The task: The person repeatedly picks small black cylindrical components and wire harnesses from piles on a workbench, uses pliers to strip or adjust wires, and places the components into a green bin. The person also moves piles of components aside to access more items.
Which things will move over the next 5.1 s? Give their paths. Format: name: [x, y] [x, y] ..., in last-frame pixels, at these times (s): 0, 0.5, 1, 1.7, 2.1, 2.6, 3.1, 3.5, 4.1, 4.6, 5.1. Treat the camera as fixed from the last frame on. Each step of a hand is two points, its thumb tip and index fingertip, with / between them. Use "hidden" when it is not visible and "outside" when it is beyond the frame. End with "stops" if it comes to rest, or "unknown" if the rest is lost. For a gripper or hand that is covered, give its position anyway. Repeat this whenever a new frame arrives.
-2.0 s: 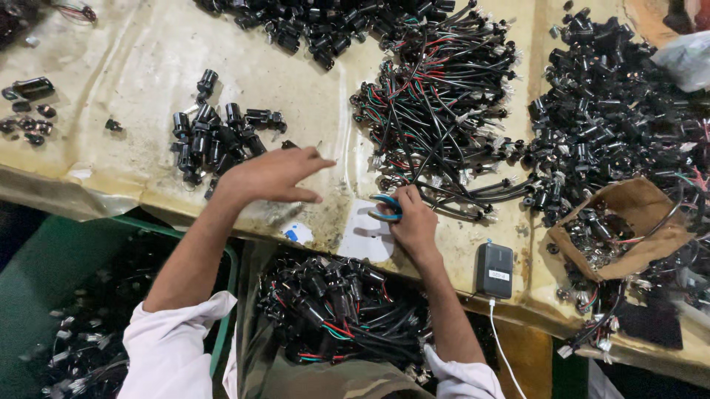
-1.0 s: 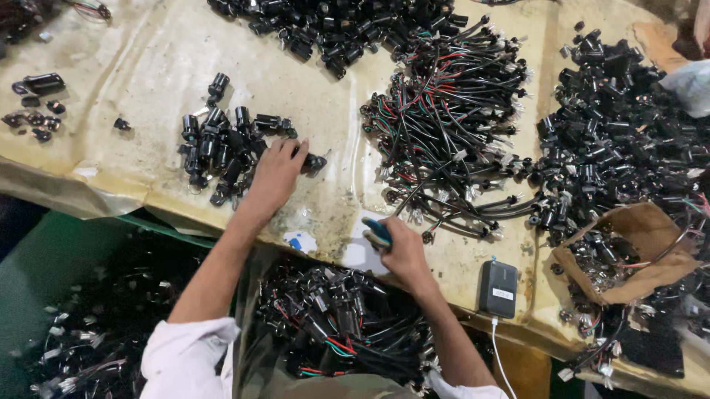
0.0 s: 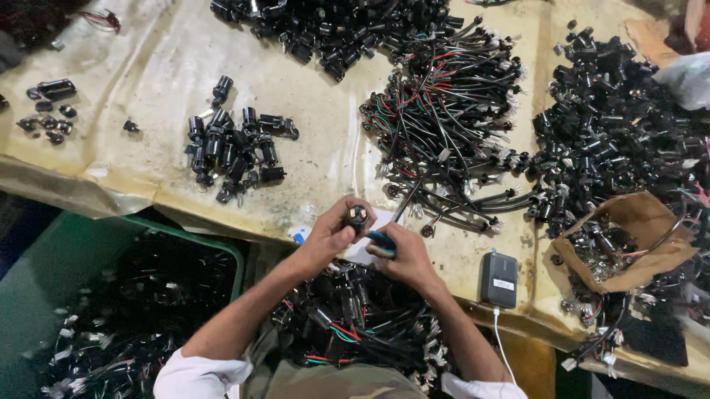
blue-handled pliers: [380, 244] [417, 252] [417, 286] [473, 342] [430, 180] [397, 194] [496, 198] [366, 237] [359, 237] [365, 240] [374, 246]
black cylindrical switch housing: [356, 215] [347, 234] [370, 295] hidden hidden hidden hidden hidden hidden hidden hidden
black cylindrical switch housing: [273, 124] [273, 124] [273, 124] [273, 124] [273, 124] [273, 124] [311, 154] [310, 154] [342, 188] [347, 209] [362, 219]
black wire harness: [406, 201] [421, 216] [377, 233] [406, 258] [394, 336] hidden hidden hidden hidden hidden hidden
black wire harness: hidden hidden hidden hidden hidden hidden [448, 176] [410, 197] [408, 198] [407, 203] [414, 199]
left hand: [352, 229]/[363, 221] [353, 248]/[360, 238] [379, 311]/[374, 290] [403, 344]/[391, 318] [342, 371]/[381, 347] [295, 151]/[289, 120] [309, 167]/[310, 145] [313, 163]/[309, 144] [337, 187]/[351, 181] [347, 207]/[359, 203] [371, 235]/[375, 214]
right hand: [373, 255]/[377, 239] [399, 252]/[406, 248] [384, 288]/[389, 279] [489, 366]/[452, 344] [412, 185]/[420, 179] [397, 205]/[401, 186] [472, 208]/[465, 193] [365, 246]/[368, 227] [370, 251]/[368, 229] [373, 250]/[371, 230] [368, 257]/[374, 237]

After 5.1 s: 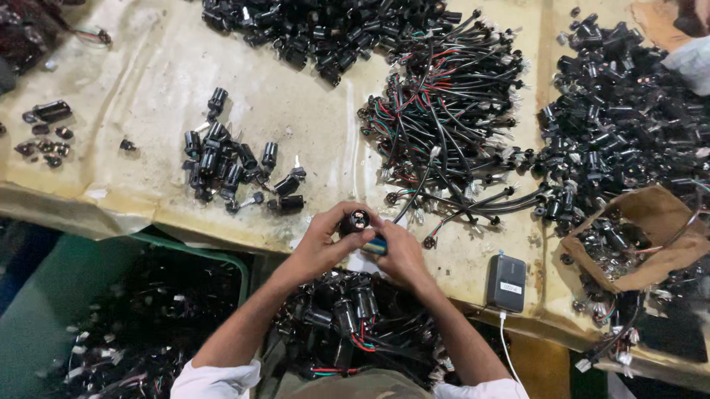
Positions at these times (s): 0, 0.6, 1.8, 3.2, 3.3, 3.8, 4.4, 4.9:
blue-handled pliers: [375, 244] [417, 298] [430, 195] [378, 249] [386, 250] [450, 307] [502, 332] [482, 241]
black cylindrical switch housing: [355, 222] [376, 296] hidden hidden hidden hidden hidden hidden
black cylindrical switch housing: [291, 203] [291, 203] [291, 203] [337, 253] [338, 263] [382, 300] hidden hidden
black wire harness: [414, 194] [416, 214] [407, 329] hidden hidden hidden hidden hidden
black wire harness: hidden hidden hidden [437, 224] [442, 225] [410, 208] [379, 273] [380, 280]
left hand: [369, 235]/[372, 214] [379, 312]/[381, 294] [355, 376]/[379, 354] [334, 256]/[348, 259] [337, 258]/[348, 265] [388, 314]/[388, 295] [391, 333]/[383, 317] [366, 346]/[382, 327]
right hand: [369, 255]/[375, 234] [402, 303]/[403, 292] [413, 206]/[418, 199] [380, 261]/[384, 243] [381, 257]/[389, 244] [422, 308]/[431, 295] [543, 373]/[483, 339] [444, 245]/[441, 241]

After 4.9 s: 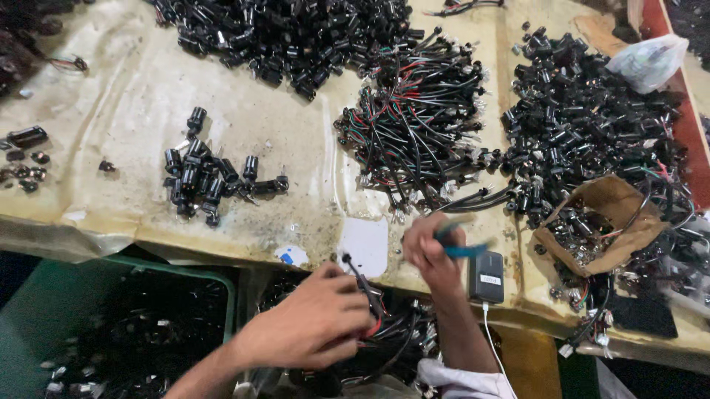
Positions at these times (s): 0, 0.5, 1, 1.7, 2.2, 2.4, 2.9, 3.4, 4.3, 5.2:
blue-handled pliers: [457, 241] [425, 180] [432, 196] [407, 244] [354, 218] [349, 233] [352, 232] [391, 285] [468, 270] [364, 238]
black cylindrical switch housing: [265, 187] [265, 187] [265, 186] [296, 240] [308, 264] [323, 270] [323, 269] [347, 318] hidden hidden
black cylindrical switch housing: [251, 167] [251, 167] [251, 167] [251, 167] [251, 167] [251, 167] [251, 167] [251, 167] [251, 167] [312, 200]
black wire harness: hidden hidden [376, 194] [379, 201] [390, 184] [388, 184] [384, 185] [314, 252] [352, 277] hidden
left hand: [354, 352]/[368, 332] [341, 366]/[358, 336] [273, 198]/[268, 176] [307, 242]/[317, 235] [328, 259]/[331, 254] [344, 270]/[341, 256] [345, 268]/[343, 255] [362, 315]/[362, 296] [355, 300]/[365, 279] [316, 211]/[310, 190]
right hand: [422, 246]/[419, 244] [403, 177]/[408, 174] [415, 209]/[408, 202] [387, 249]/[383, 245] [350, 234]/[360, 217] [355, 242]/[352, 217] [347, 241]/[356, 231] [361, 297]/[368, 283] [440, 264]/[429, 261] [371, 243]/[366, 226]

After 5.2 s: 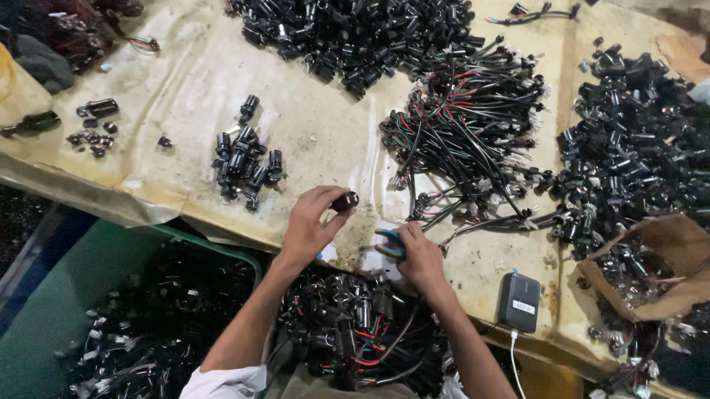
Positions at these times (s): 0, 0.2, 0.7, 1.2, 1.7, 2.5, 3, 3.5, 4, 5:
blue-handled pliers: [390, 244] [388, 240] [432, 237] [517, 301] [420, 286] [506, 260] [490, 220] [369, 252] [434, 242] [535, 337]
black cylindrical switch housing: [345, 202] [355, 224] [346, 242] [380, 282] [375, 297] hidden hidden hidden hidden hidden
black cylindrical switch housing: [275, 161] [275, 161] [275, 161] [275, 161] [275, 161] [275, 161] [275, 161] [328, 197] [338, 232] [401, 314]
black wire harness: [442, 216] [441, 216] [454, 209] [462, 214] [359, 254] [411, 315] [403, 312] hidden hidden hidden
black wire harness: hidden hidden hidden hidden hidden hidden hidden [423, 212] [430, 208] [402, 257]
left hand: [347, 212]/[344, 189] [361, 237]/[357, 212] [334, 240]/[351, 246] [387, 298]/[393, 284] [385, 310]/[378, 289] [372, 375]/[393, 353] [301, 175]/[285, 162] [336, 206]/[327, 186] [368, 245]/[348, 226] [401, 324]/[398, 300]
right hand: [396, 251]/[394, 232] [392, 252]/[395, 233] [411, 240]/[422, 232] [466, 302]/[469, 290] [384, 284]/[402, 278] [476, 250]/[470, 252] [449, 212]/[447, 213] [371, 263]/[376, 243] [407, 241]/[415, 236] [551, 371]/[491, 331]

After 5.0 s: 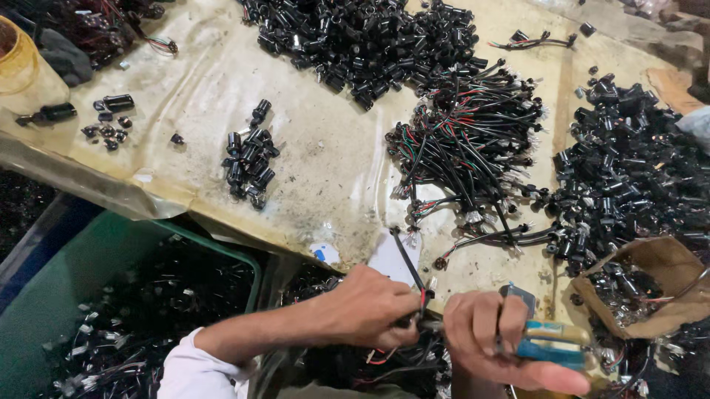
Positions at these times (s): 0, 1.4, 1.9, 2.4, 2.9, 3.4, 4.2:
blue-handled pliers: [538, 344] [485, 200] [410, 226] [408, 239] [411, 242] [413, 250] [403, 255]
black wire harness: hidden [451, 255] [427, 291] [421, 305] [414, 319] [438, 316] hidden
pile of black wire harnesses: [466, 144] [466, 144] [466, 144] [466, 144] [466, 144] [494, 145] [472, 172]
left hand: [406, 330]/[404, 306] [295, 142]/[293, 117] [344, 184]/[341, 164] [347, 190]/[348, 169] [352, 196]/[355, 174] [483, 141]/[477, 107] [503, 137]/[485, 124]
right hand: [554, 377]/[495, 338] [458, 195]/[462, 192] [407, 229]/[404, 218] [405, 241]/[405, 226] [414, 249]/[414, 230] [416, 259]/[418, 236] [410, 259]/[411, 239]

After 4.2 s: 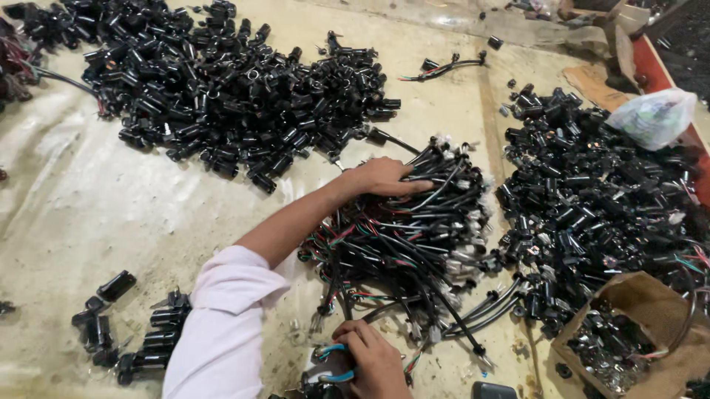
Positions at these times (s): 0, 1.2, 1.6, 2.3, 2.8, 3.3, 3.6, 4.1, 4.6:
blue-handled pliers: [334, 364] [342, 359] [338, 359] [346, 348] [360, 358] [476, 357] [445, 320] [438, 331] outside
pile of black wire harnesses: [402, 227] [403, 228] [403, 228] [403, 228] [412, 251] [420, 243] [408, 240] [401, 247] [401, 247]
large pile of black cylindrical housings: [233, 94] [243, 76] [243, 71] [257, 73] [261, 87] stops
left hand: [422, 186]/[404, 169] [352, 121]/[364, 107] [272, 150]/[209, 101] [370, 146]/[376, 115] [418, 212]/[409, 186] [416, 164]/[407, 139] [418, 176]/[404, 180] [360, 325]/[364, 300] outside
right hand: [345, 364]/[339, 342] [346, 355]/[347, 336] [341, 354]/[344, 335] [345, 348]/[352, 330] [363, 367]/[368, 343] [465, 352]/[491, 346] [437, 322]/[457, 321] [415, 336]/[447, 336] outside/[336, 398]

